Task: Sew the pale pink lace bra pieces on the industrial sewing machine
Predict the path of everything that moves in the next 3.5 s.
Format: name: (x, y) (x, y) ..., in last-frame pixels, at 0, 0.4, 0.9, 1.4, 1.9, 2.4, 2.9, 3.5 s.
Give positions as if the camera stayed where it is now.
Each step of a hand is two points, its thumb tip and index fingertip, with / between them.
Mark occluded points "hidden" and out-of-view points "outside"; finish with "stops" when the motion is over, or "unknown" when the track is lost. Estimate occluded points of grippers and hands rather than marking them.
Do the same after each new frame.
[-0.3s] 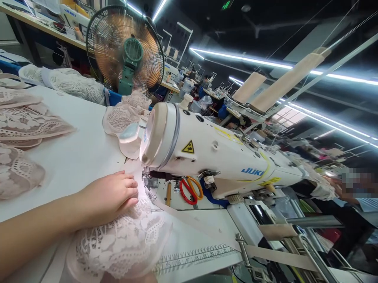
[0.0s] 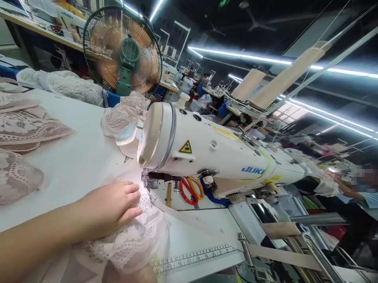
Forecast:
pale pink lace bra piece: (129, 238) (133, 232) (128, 221) (122, 217) (112, 208) (112, 203) (114, 193) (105, 195)
left hand: (140, 206)/(138, 203) (138, 205)/(140, 192) (137, 194)/(139, 179) (112, 203)/(126, 184) (116, 209)/(138, 198) (122, 222)/(141, 221) (130, 205)/(144, 211) (129, 182)/(142, 188)

